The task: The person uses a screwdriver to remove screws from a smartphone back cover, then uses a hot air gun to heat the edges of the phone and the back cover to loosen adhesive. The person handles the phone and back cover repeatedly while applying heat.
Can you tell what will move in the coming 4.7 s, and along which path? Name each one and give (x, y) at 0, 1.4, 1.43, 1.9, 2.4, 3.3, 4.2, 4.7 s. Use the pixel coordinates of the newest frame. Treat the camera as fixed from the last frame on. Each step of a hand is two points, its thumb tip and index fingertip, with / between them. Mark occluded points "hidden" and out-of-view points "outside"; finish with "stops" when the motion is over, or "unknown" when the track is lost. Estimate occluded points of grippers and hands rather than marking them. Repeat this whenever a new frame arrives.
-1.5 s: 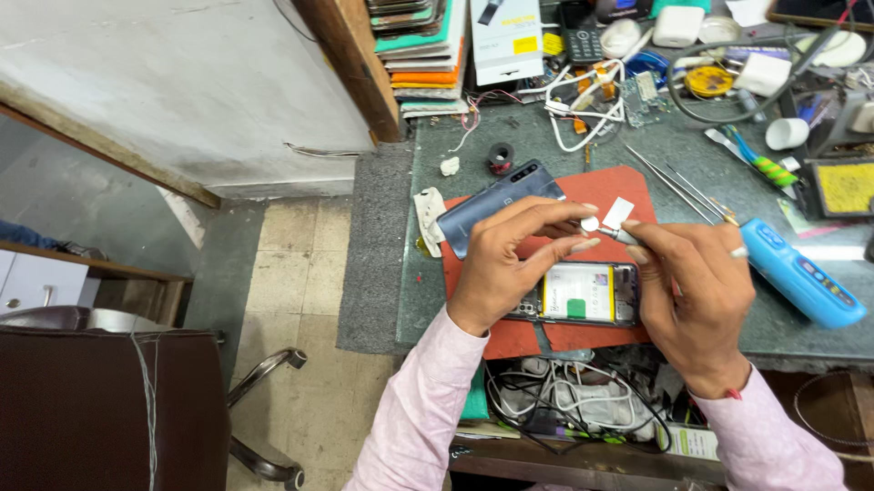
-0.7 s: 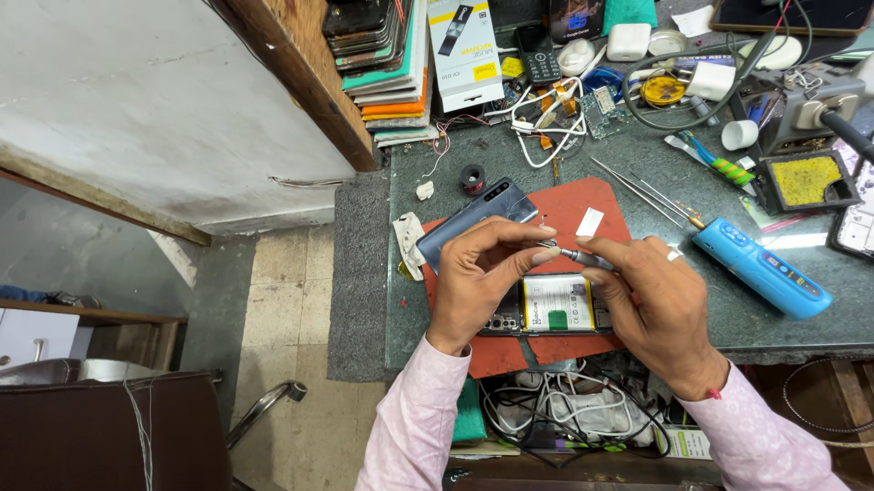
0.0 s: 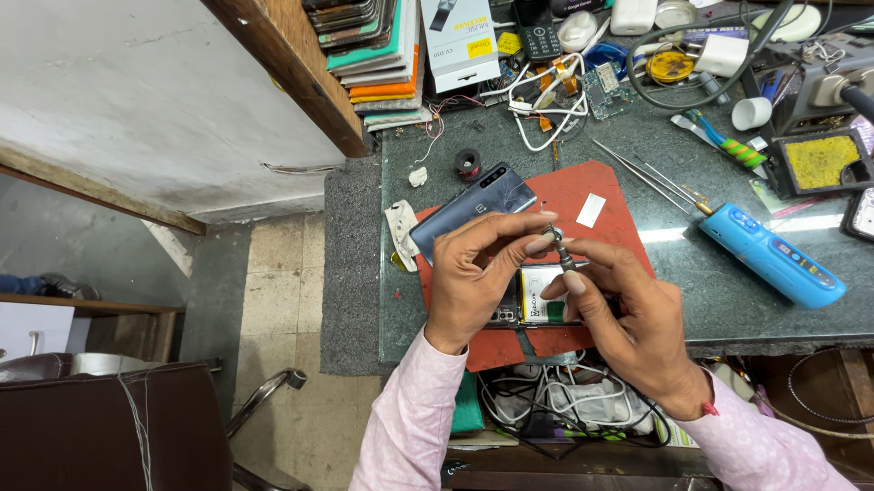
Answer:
silver precision screwdriver with red cap: (567, 265) (558, 271) (559, 271) (570, 259) (574, 260) (602, 269) (484, 295) (478, 299)
left hand: (538, 239)/(548, 219) (532, 235)/(538, 233) (532, 235)/(537, 233) (516, 224)/(519, 224) (506, 242)/(513, 243) (525, 251)/(527, 248) (377, 204)/(447, 199) (381, 203)/(450, 199)
right hand: (569, 280)/(569, 242) (560, 288)/(569, 255) (560, 287)/(569, 254) (570, 278)/(582, 244) (581, 273)/(584, 253) (582, 266)/(601, 262) (491, 305)/(464, 258) (480, 313)/(457, 265)

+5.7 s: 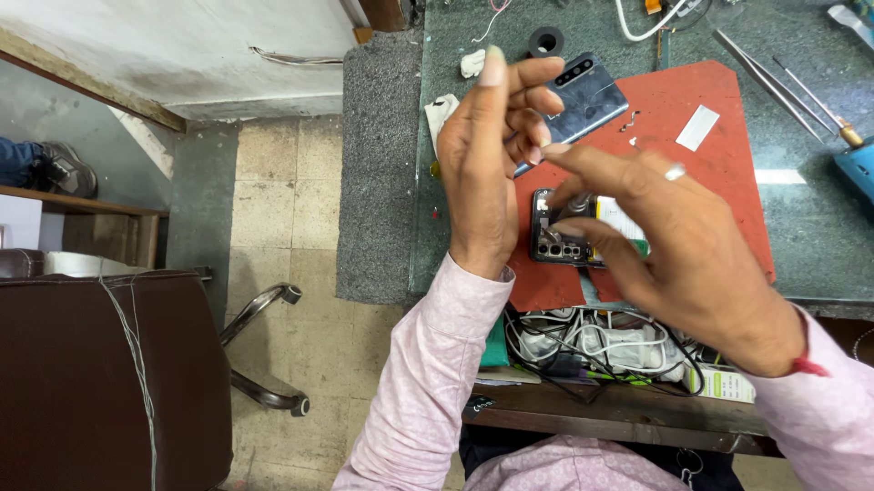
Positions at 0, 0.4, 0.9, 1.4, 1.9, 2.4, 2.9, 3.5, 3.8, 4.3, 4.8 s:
silver precision screwdriver with red cap: (574, 207) (786, 113) (769, 138) (648, 163) (618, 187) (620, 182) (709, 139) (705, 148) (722, 148) (721, 148) (703, 182)
left hand: (485, 69)/(551, 80) (636, 133)/(646, 125) (649, 138)/(644, 115) (614, 120)/(620, 117) (632, 117)/(640, 122) (616, 109)/(609, 120) (607, 125)/(605, 123) (622, 137)/(614, 137) (621, 135)/(616, 138) (623, 136)/(616, 139) (459, 79)/(527, 69)
right hand: (580, 235)/(563, 153) (761, 112)/(836, 90) (741, 123)/(806, 130) (640, 188)/(670, 144) (617, 200)/(645, 171) (619, 201)/(638, 167) (696, 146)/(713, 133) (713, 141)/(717, 133) (709, 146)/(724, 138) (704, 160)/(730, 145) (694, 185)/(762, 116)

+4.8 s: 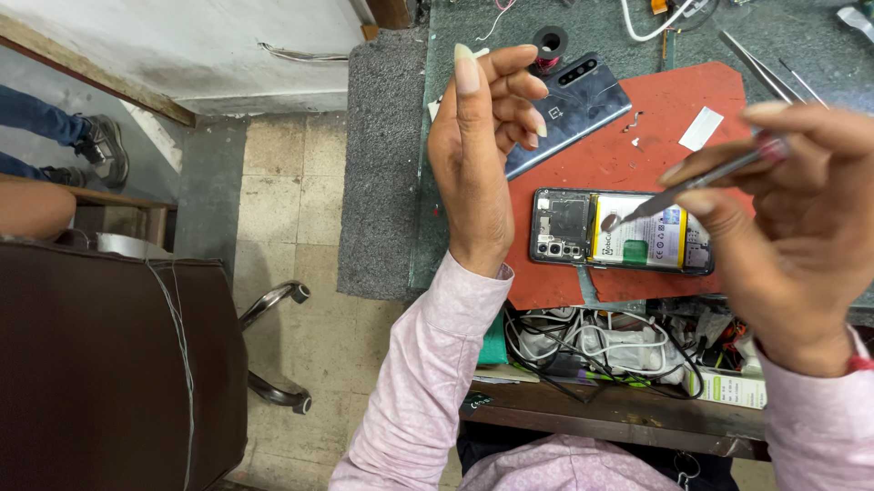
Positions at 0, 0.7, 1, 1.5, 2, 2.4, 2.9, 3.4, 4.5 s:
silver precision screwdriver with red cap: (696, 183) (603, 224) (581, 231) (580, 231) (593, 217) (593, 227) (720, 139) (763, 126) (763, 136)
left hand: (459, 79)/(528, 71) (461, 79)/(538, 82) (462, 75)/(538, 84) (465, 72)/(541, 81) (471, 74)/(544, 85) (488, 76)/(552, 85) (578, 100)/(594, 100) (658, 144)/(663, 127) (642, 159)/(657, 147)
right hand: (688, 186)/(754, 119) (598, 228)/(603, 169) (605, 225)/(574, 187) (619, 229)/(568, 189) (604, 231)/(579, 190) (571, 233)/(571, 190) (701, 138)/(777, 112) (754, 121)/(834, 123) (745, 133)/(824, 99)

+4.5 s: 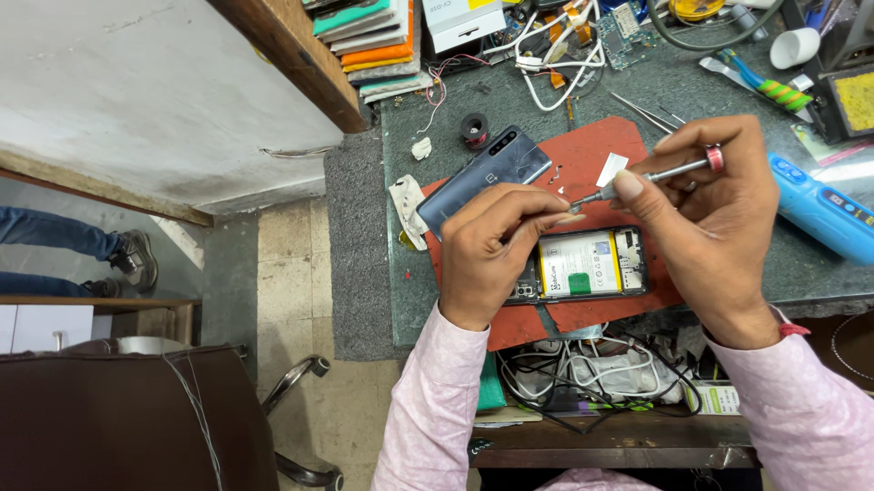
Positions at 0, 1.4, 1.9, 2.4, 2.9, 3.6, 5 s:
silver precision screwdriver with red cap: (642, 180) (637, 177) (634, 184) (627, 184) (629, 181) (595, 215) (488, 222)
left hand: (553, 212)/(559, 202) (530, 191)/(536, 183) (531, 193)/(536, 185) (529, 191)/(534, 189) (537, 190)/(537, 185) (404, 177)/(450, 166) (389, 169)/(442, 164)
right hand: (627, 180)/(676, 146) (638, 179)/(676, 165) (638, 178)/(667, 168) (630, 184)/(656, 173) (629, 189)/(664, 169) (588, 231)/(618, 178) (487, 236)/(458, 189)

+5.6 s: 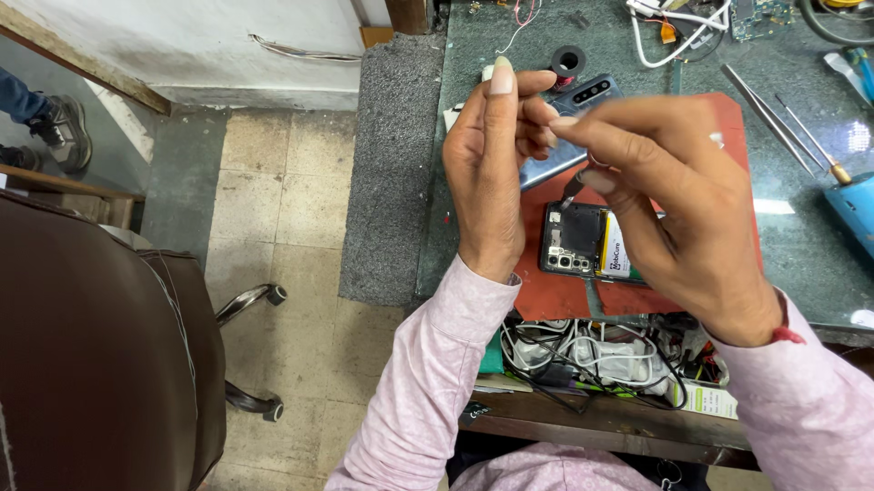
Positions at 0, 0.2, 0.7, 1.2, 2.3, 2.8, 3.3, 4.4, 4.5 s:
silver precision screwdriver with red cap: (579, 180) (585, 185) (603, 183) (617, 179) (814, 174) outside stops
blue electric tool with thin metal tip: (854, 210) (854, 210) (854, 210) (854, 210) (854, 210) (854, 210) (854, 210) (600, 365) (594, 386)
blue-grey phone back cover: (569, 120) (569, 120) (569, 120) (569, 120) (569, 120) (569, 120) (591, 132) (607, 132) (607, 132)
left hand: (494, 84)/(547, 90) (495, 84)/(548, 88) (499, 82)/(551, 87) (503, 86)/(552, 88) (538, 92)/(578, 96) (587, 201)/(578, 169) (589, 181)/(583, 94) (684, 312)/(698, 299) (669, 326)/(690, 340)
right hand: (586, 181)/(580, 150) (592, 189)/(587, 143) (586, 184)/(576, 138) (597, 180)/(572, 141) (802, 231)/(799, 220) (813, 215)/(810, 203) (830, 222)/(835, 207) (861, 207)/(866, 168) (807, 180)/(791, 132)

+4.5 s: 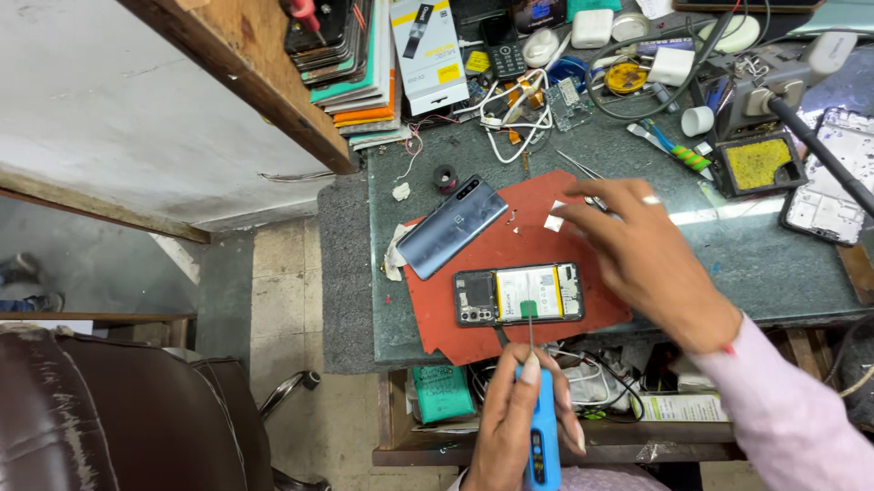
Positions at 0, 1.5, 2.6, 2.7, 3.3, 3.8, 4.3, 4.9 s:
blue electric tool with thin metal tip: (541, 423) (560, 467) (559, 468) (560, 468) (560, 471) (561, 471) (558, 468) (541, 445)
small silver-white rectangular blade: (554, 217) (567, 340) (601, 315) (577, 340) (562, 352) (559, 349) (559, 334) (679, 210)
left hand: (529, 365)/(553, 372) (549, 378)/(583, 362) (552, 378)/(586, 386) (553, 382)/(586, 386) (552, 384)/(585, 388) (551, 385)/(581, 396) (551, 387)/(583, 392) (503, 355)/(532, 359)
right hand: (591, 237)/(561, 210) (593, 368)/(571, 343) (636, 330)/(606, 306) (617, 360)/(592, 336) (595, 364)/(576, 344) (592, 363)/(571, 342) (590, 357)/(572, 335) (675, 251)/(673, 218)

